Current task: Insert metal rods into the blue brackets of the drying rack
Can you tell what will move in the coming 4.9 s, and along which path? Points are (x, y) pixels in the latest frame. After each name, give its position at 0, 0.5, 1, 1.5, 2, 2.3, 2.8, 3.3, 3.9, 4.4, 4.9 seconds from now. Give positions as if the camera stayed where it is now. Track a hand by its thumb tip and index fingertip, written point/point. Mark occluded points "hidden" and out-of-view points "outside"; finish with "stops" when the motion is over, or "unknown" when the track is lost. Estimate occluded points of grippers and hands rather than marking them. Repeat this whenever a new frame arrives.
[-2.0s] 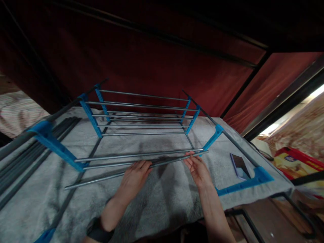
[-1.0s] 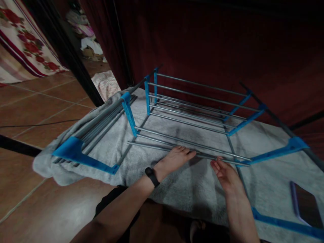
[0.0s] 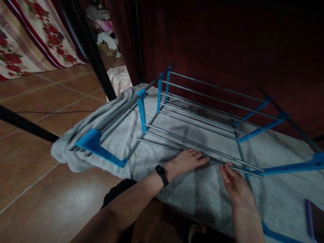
grey metal rod: (190, 155) (192, 151) (194, 153) (189, 157) (194, 161) (199, 164) (209, 165) (211, 163) (211, 162) (210, 161) (208, 160)
left hand: (199, 162)/(208, 160) (196, 156)/(202, 155) (195, 157)/(203, 156) (199, 165)/(210, 162) (200, 169)/(213, 166) (200, 169)/(211, 166) (190, 161)/(194, 161) (169, 152)/(168, 152) (168, 150)/(166, 150) (175, 151)/(174, 150) (172, 151)/(169, 151)
right hand: (225, 166)/(230, 165) (231, 160)/(232, 163) (241, 162)/(235, 164) (235, 166)/(231, 166) (240, 176)/(241, 173) (248, 180)/(250, 176) (257, 184)/(259, 178) (258, 180)/(259, 177) (252, 173)/(253, 173) (272, 181)/(272, 179) (274, 182)/(276, 184)

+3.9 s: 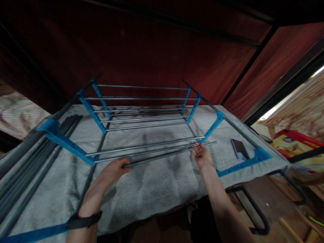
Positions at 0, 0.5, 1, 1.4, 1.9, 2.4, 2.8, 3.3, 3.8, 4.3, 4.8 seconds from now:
left hand: (131, 168)/(129, 169) (137, 165)/(138, 163) (134, 167)/(131, 169) (136, 167)/(136, 168) (134, 166)/(130, 167) (132, 166)/(128, 168) (125, 167)/(121, 167) (123, 166)/(118, 165) (104, 157)/(103, 155) unknown
right hand: (200, 144)/(200, 144) (211, 143)/(210, 141) (212, 142)/(212, 143) (212, 143)/(210, 142) (210, 143)/(208, 142) (210, 143)/(210, 142) (213, 144)/(214, 143) (215, 144)/(219, 144) (214, 145)/(216, 145) (212, 141)/(212, 142) (198, 144)/(198, 143)

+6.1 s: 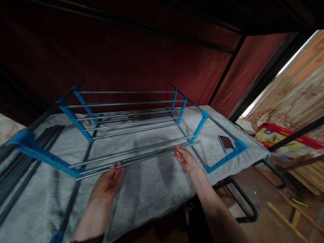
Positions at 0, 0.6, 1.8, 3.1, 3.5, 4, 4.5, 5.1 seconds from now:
left hand: (116, 169)/(114, 166) (111, 168)/(110, 170) (139, 163)/(137, 166) (103, 172)/(101, 171) (101, 173)/(98, 170) (86, 173)/(87, 173) (84, 175)/(84, 175) (80, 181)/(81, 178)
right hand: (175, 147)/(180, 149) (181, 145)/(182, 145) (179, 151)/(181, 149) (187, 148)/(188, 146) (185, 146)/(187, 147) (193, 145)/(192, 144) (199, 144)/(199, 143) (199, 145)/(199, 144)

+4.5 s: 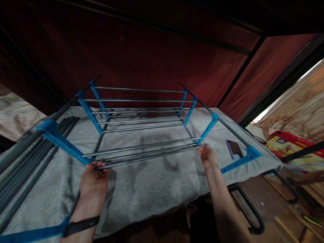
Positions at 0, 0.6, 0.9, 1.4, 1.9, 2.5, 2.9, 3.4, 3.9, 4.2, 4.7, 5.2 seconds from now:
grey metal rod: (164, 154) (160, 156) (160, 157) (159, 156) (159, 156) (158, 156) (155, 158) (156, 159) (157, 160) (157, 162) stops
left hand: (94, 165)/(94, 164) (91, 170)/(92, 167) (93, 168)/(94, 167) (94, 167)/(99, 165) (96, 165)/(101, 164) (114, 162)/(111, 161) (136, 160)/(133, 163) (152, 166)/(153, 173) (146, 170)/(152, 163) (149, 170)/(155, 163) (151, 170)/(156, 164) (153, 171)/(158, 162)
right hand: (205, 146)/(206, 146) (205, 147)/(206, 146) (205, 147)/(206, 147) (196, 147)/(198, 147) (184, 151)/(187, 151) (184, 152)/(188, 150) (185, 153)/(188, 151) (184, 152)/(187, 151) (186, 154)/(187, 151) (187, 155)/(188, 151) (191, 153)/(190, 149) (192, 153)/(192, 149)

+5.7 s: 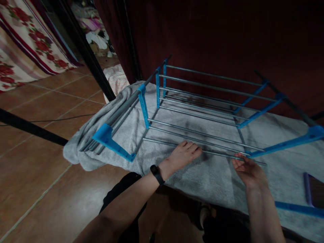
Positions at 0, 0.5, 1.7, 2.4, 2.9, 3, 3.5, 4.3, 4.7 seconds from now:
grey metal rod: (196, 150) (195, 146) (211, 141) (211, 140) (210, 139) (210, 138) (209, 135) (193, 127) (198, 120)
left hand: (193, 154)/(199, 151) (187, 146)/(189, 145) (195, 142)/(195, 139) (199, 141)/(198, 138) (200, 140)/(199, 137) (200, 139)/(199, 136) (201, 134)/(200, 132) (187, 120)/(190, 117) (148, 109)/(150, 112)
right hand: (241, 160)/(243, 155) (254, 153)/(253, 153) (273, 142)/(271, 144) (271, 139)/(266, 140) (271, 140)/(267, 140) (270, 140)/(267, 140) (263, 137)/(260, 138) (229, 132)/(227, 134) (230, 129)/(228, 132)

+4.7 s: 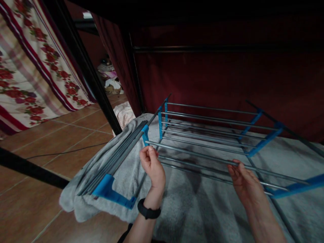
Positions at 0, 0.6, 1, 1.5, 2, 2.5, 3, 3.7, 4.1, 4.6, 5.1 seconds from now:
grey metal rod: (202, 156) (204, 155) (204, 156) (205, 158) (205, 159) (205, 159) (204, 159) (203, 159) (207, 156) (216, 157) (215, 158)
left hand: (152, 148)/(154, 149) (157, 141)/(156, 139) (159, 142)/(154, 139) (159, 145)/(155, 143) (159, 146)/(155, 144) (159, 145)/(154, 144) (159, 146)/(154, 143) (159, 145)/(155, 145) (159, 146)/(156, 144) (161, 147)/(160, 145) (166, 146)/(169, 147)
right hand: (239, 164)/(239, 167) (238, 163)/(238, 165) (237, 163)/(237, 165) (236, 164)/(235, 166) (236, 165)/(235, 167) (236, 164)/(235, 167) (235, 164)/(235, 167) (233, 165)/(232, 166) (240, 163)/(241, 167) (243, 162)/(242, 165) (242, 162)/(239, 163)

